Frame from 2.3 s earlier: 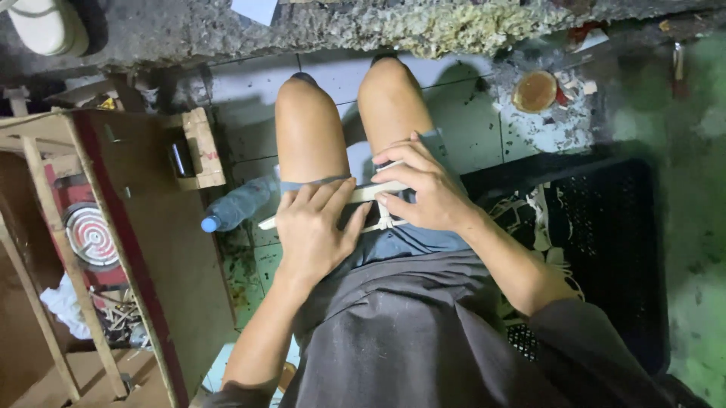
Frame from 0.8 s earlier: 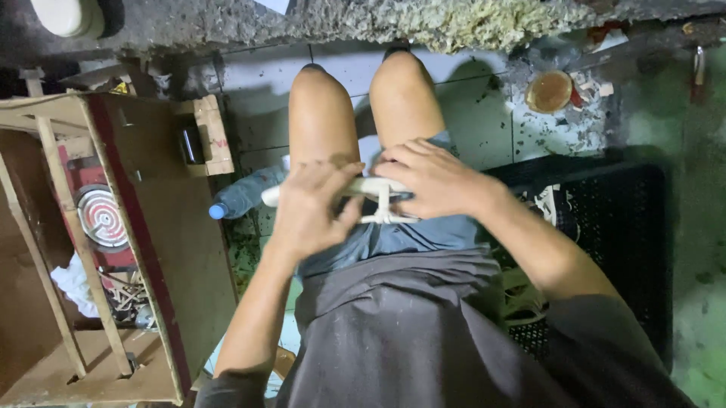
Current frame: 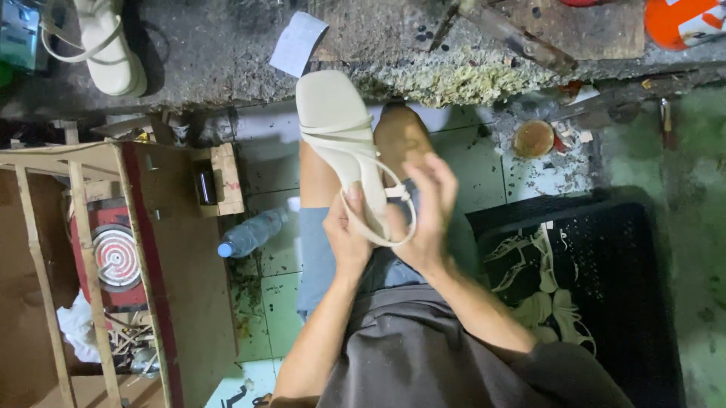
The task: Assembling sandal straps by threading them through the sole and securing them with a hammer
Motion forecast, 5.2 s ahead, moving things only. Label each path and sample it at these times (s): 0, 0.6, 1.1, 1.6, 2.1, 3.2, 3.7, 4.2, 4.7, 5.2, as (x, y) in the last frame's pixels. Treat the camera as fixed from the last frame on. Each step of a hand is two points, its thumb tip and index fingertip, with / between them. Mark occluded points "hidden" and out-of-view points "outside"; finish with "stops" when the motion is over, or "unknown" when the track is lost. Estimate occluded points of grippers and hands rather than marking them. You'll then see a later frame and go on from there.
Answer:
cream strappy sandal: (354, 159) (398, 233) (387, 226) stops
small white sticker sheet: (298, 44) (298, 44) (298, 44) (307, 34) (363, 125) (364, 185) (370, 185) (365, 159) (367, 160) (357, 154)
left hand: (354, 190)/(368, 200) (388, 259)/(396, 264) (332, 216)/(325, 223) (304, 73)/(307, 90) (359, 186)/(349, 156) (368, 180)/(365, 176) (368, 187)/(369, 180) (361, 178)/(360, 168) (358, 180)/(360, 180) (361, 179)/(361, 185)
right hand: (385, 204)/(406, 164) (420, 175)/(411, 158) (355, 154)/(350, 151) (370, 123)/(367, 109) (377, 133)/(371, 122) (369, 170)/(369, 172) (378, 170)/(372, 175) (384, 152)/(380, 138) (385, 154)/(385, 150) (377, 171)/(365, 172)

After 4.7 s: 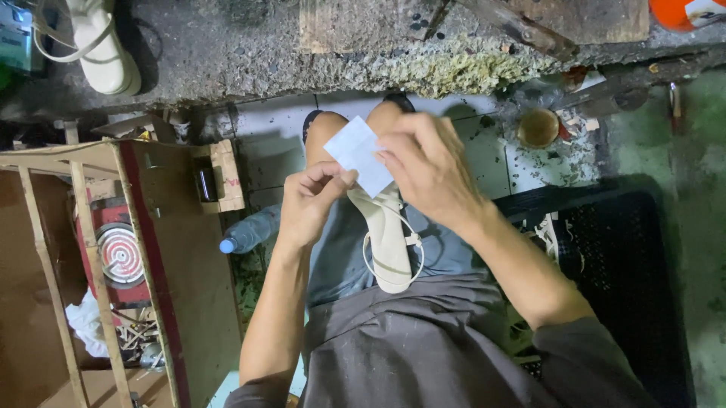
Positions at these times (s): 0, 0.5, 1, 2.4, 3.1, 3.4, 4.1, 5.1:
cream strappy sandal: (383, 223) (383, 223) (383, 223) (383, 223) (383, 223) (383, 223) (374, 194) (379, 193)
small white sticker sheet: (361, 155) (351, 149) (354, 148) (358, 45) stops
left hand: (355, 175)/(357, 175) (357, 175)/(357, 181) (359, 176)/(359, 183) (388, 149)/(392, 133) (366, 171)/(373, 156) (370, 176)/(381, 163) (357, 137)/(345, 126) (371, 220)/(351, 188)
right hand: (380, 149)/(380, 144) (373, 166)/(361, 168) (376, 167)/(368, 168) (402, 140)/(394, 134) (394, 164)/(392, 151) (396, 169)/(398, 138) (420, 200)/(425, 175) (387, 218)/(389, 200)

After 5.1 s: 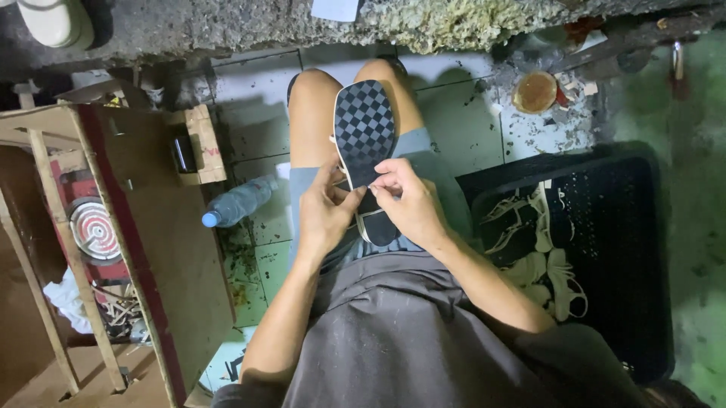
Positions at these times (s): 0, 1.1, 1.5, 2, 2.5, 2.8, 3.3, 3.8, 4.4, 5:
cream strappy sandal: (368, 162) (347, 195) (361, 204) (375, 221) (384, 245) (392, 243) (410, 189) (363, 173) (358, 202) (398, 219)
left hand: (358, 191)/(337, 156) (334, 152)/(337, 136) (328, 143)/(353, 140) (360, 212)/(352, 181) (380, 233)/(381, 210) (377, 239)/(384, 205) (395, 218)/(389, 204) (318, 201)/(306, 149) (348, 180)/(351, 163) (396, 197)/(389, 168)
right hand: (376, 188)/(377, 169) (369, 200)/(373, 205) (380, 176)/(374, 155) (375, 207)/(379, 179) (381, 226)/(381, 221) (387, 221)/(385, 217) (434, 100)/(427, 105) (430, 102)/(427, 93) (370, 237)/(346, 151) (410, 221)/(380, 171)

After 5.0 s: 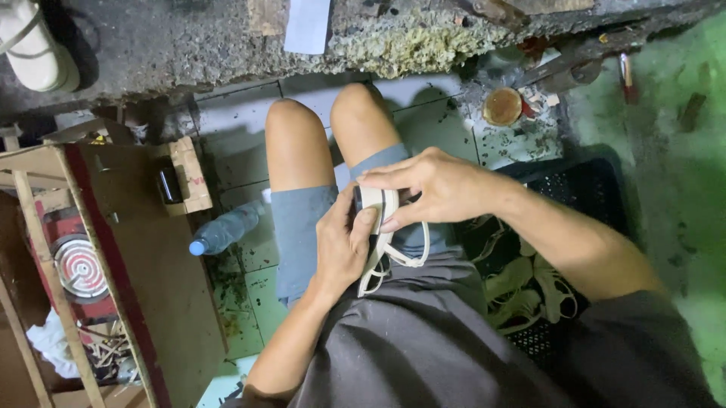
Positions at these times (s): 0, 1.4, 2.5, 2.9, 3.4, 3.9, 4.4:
cream strappy sandal: (375, 224) (346, 182) (339, 179) (344, 166) (352, 164) (353, 197) (335, 219)
left hand: (372, 205)/(366, 179) (379, 189)/(289, 89) (353, 197)/(330, 75) (361, 178)/(342, 55) (355, 185)/(344, 54) (377, 210)/(320, 100) (356, 229)/(265, 161)
right hand: (387, 226)/(356, 182) (347, 206)/(333, 158) (366, 178)/(352, 165) (386, 159)/(374, 149) (380, 148)/(385, 157) (379, 217)/(362, 157) (327, 250)/(308, 216)

